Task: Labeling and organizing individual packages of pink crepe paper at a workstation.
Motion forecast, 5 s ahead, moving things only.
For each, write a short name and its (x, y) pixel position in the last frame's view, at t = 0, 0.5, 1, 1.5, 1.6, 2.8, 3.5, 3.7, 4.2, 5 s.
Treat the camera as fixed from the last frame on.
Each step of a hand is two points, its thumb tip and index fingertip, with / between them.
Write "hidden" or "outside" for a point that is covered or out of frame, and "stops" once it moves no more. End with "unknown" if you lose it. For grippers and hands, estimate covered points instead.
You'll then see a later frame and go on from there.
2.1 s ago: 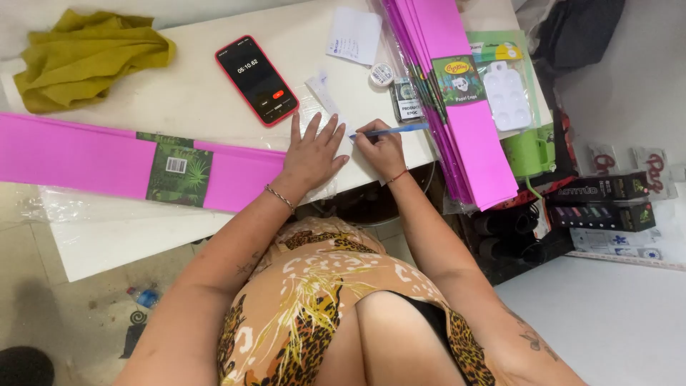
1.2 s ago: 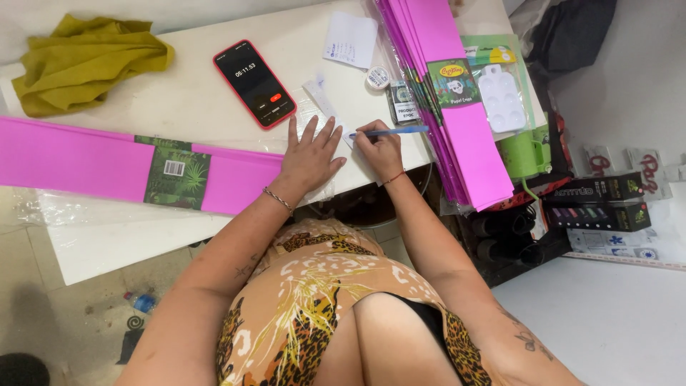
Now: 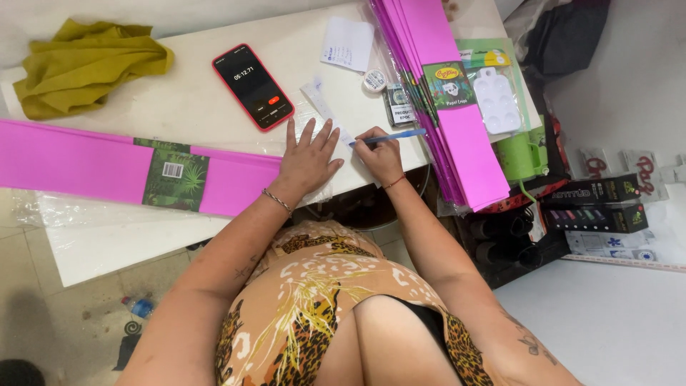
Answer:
blue ballpoint pen: (388, 137) (388, 137) (392, 141) (389, 143) (391, 142) (398, 142) (395, 145) (396, 145) (398, 143) (399, 151)
right hand: (358, 140)/(357, 139) (360, 140)/(359, 138) (361, 145)/(360, 143) (359, 145)/(358, 144) (360, 145)/(359, 145) (366, 148)/(365, 147) (364, 149)/(363, 148) (364, 148)/(363, 147) (366, 146)/(366, 145) (365, 154)/(365, 153)

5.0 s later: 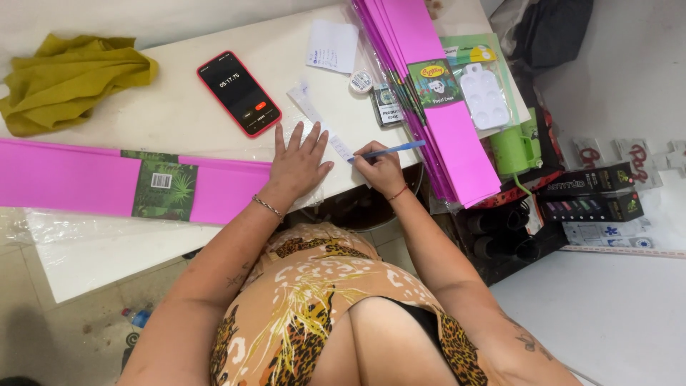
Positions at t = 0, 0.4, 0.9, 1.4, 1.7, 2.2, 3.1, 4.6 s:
blue ballpoint pen: (387, 151) (387, 150) (389, 148) (353, 108) (364, 115) stops
left hand: (333, 162)/(326, 136) (332, 162)/(325, 136) (332, 162)/(325, 136) (333, 161)/(326, 135) (333, 162)/(327, 133) (342, 145)/(339, 139) (318, 134)/(321, 121) (138, 185)/(148, 174)
right hand: (355, 156)/(355, 155) (357, 155)/(356, 154) (359, 153)/(359, 152) (353, 139)/(370, 144) (351, 163)/(355, 146) (344, 139)/(348, 132) (347, 115)/(347, 113) (168, 166)/(173, 161)

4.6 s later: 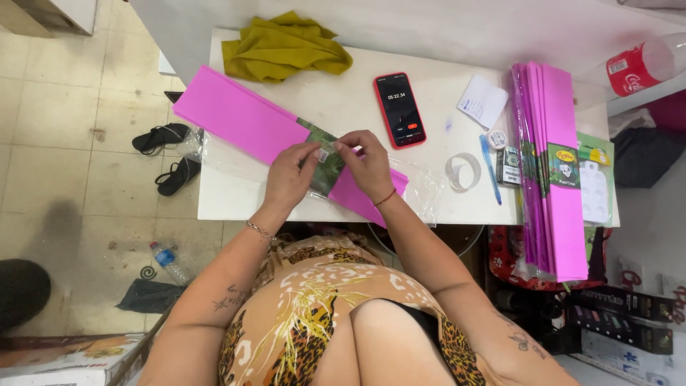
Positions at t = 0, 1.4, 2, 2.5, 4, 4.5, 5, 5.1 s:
white strip of sticker labels: (463, 172) (463, 172) (463, 172) (463, 172) (457, 168) (463, 174) (457, 139) (457, 139)
pink crepe paper package: (293, 146) (268, 117) (287, 117) (321, 116) (563, 163) stops
left hand: (317, 150)/(322, 144) (300, 155)/(305, 146) (307, 144)/(313, 132) (343, 138)/(337, 120) (463, 193)/(463, 182) (471, 184)/(477, 180) (484, 171)/(483, 159) (491, 166)/(474, 175)
right hand: (336, 144)/(339, 141) (316, 169)/(321, 166) (359, 173)/(365, 154) (393, 183)/(395, 168) (512, 202)/(514, 189) (479, 186)/(484, 176) (488, 182)/(493, 177) (484, 180)/(487, 179)

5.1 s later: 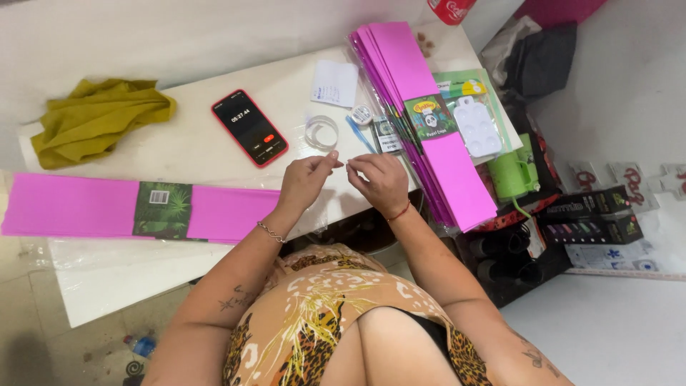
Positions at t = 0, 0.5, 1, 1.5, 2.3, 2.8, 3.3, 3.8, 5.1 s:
pink crepe paper package: (139, 209) (139, 209) (139, 209) (160, 206) (119, 197) (155, 172) (295, 127) (431, 111) (430, 116)
left hand: (339, 152)/(340, 164) (246, 184)/(249, 179) (167, 215)/(165, 207) (173, 216)/(172, 206) (143, 208)/(151, 200) (179, 208)/(193, 194) (308, 162)/(311, 148) (414, 151)/(402, 112) (245, 192)/(251, 181)
right hand: (348, 166)/(348, 164) (255, 181)/(260, 173) (230, 201)/(228, 190) (231, 206)/(233, 189) (181, 261)/(184, 238) (204, 205)/(225, 187) (381, 193)/(383, 175) (474, 159)/(476, 145) (327, 147)/(327, 137)

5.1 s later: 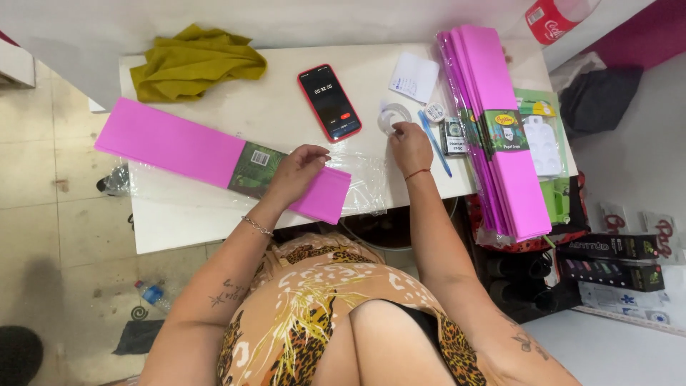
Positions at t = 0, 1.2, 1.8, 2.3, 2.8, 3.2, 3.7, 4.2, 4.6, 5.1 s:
white strip of sticker labels: (393, 119) (388, 137) (398, 142) stops
pink crepe paper package: (228, 162) (228, 162) (228, 162) (228, 162) (228, 162) (233, 163) (219, 146) (239, 142) (241, 147) (238, 136)
left hand: (324, 160)/(327, 152) (395, 149)/(400, 144) (394, 143)/(392, 146) (326, 152)/(326, 145) (247, 169)/(237, 158) (245, 171)/(239, 158) (243, 149)/(245, 141) (258, 153)/(249, 145) (269, 161)/(258, 152) (260, 150)/(252, 144)
right hand: (393, 135)/(395, 127) (400, 148)/(400, 142) (398, 146)/(402, 137) (329, 150)/(331, 148) (300, 172)/(295, 148) (294, 175)/(300, 143) (286, 175)/(275, 156) (281, 200)/(272, 163) (317, 170)/(328, 126) (330, 157)/(341, 123)

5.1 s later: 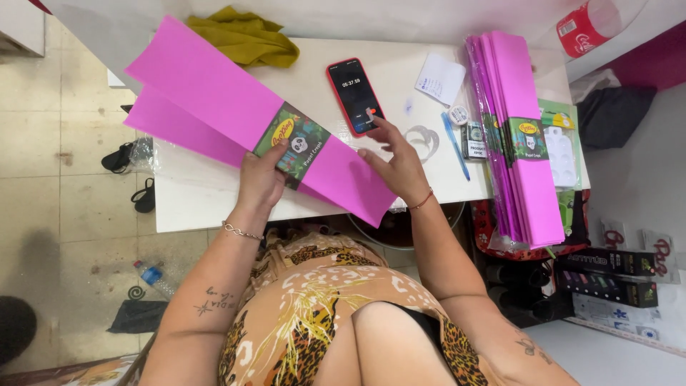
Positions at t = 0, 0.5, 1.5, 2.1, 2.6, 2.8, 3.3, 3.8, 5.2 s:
white strip of sticker labels: (421, 144) (421, 144) (421, 144) (421, 144) (413, 139) (404, 140) (413, 141) (415, 132) (405, 136)
pink crepe paper package: (269, 124) (281, 106) (524, 131) stops
left hand: (289, 140)/(280, 134) (310, 138)/(312, 133) (510, 168)/(494, 141) (428, 134)/(435, 126) (355, 139)/(359, 134) (390, 151)/(388, 143) (417, 153)/(420, 147) (410, 144)/(418, 135) (259, 158)/(252, 160)
right hand: (359, 153)/(373, 120) (318, 146)/(331, 143) (558, 204)/(562, 194) (512, 163)/(527, 152) (410, 157)/(410, 151) (401, 153)/(405, 146) (421, 148)/(421, 141) (439, 137)/(439, 137) (310, 173)/(303, 139)

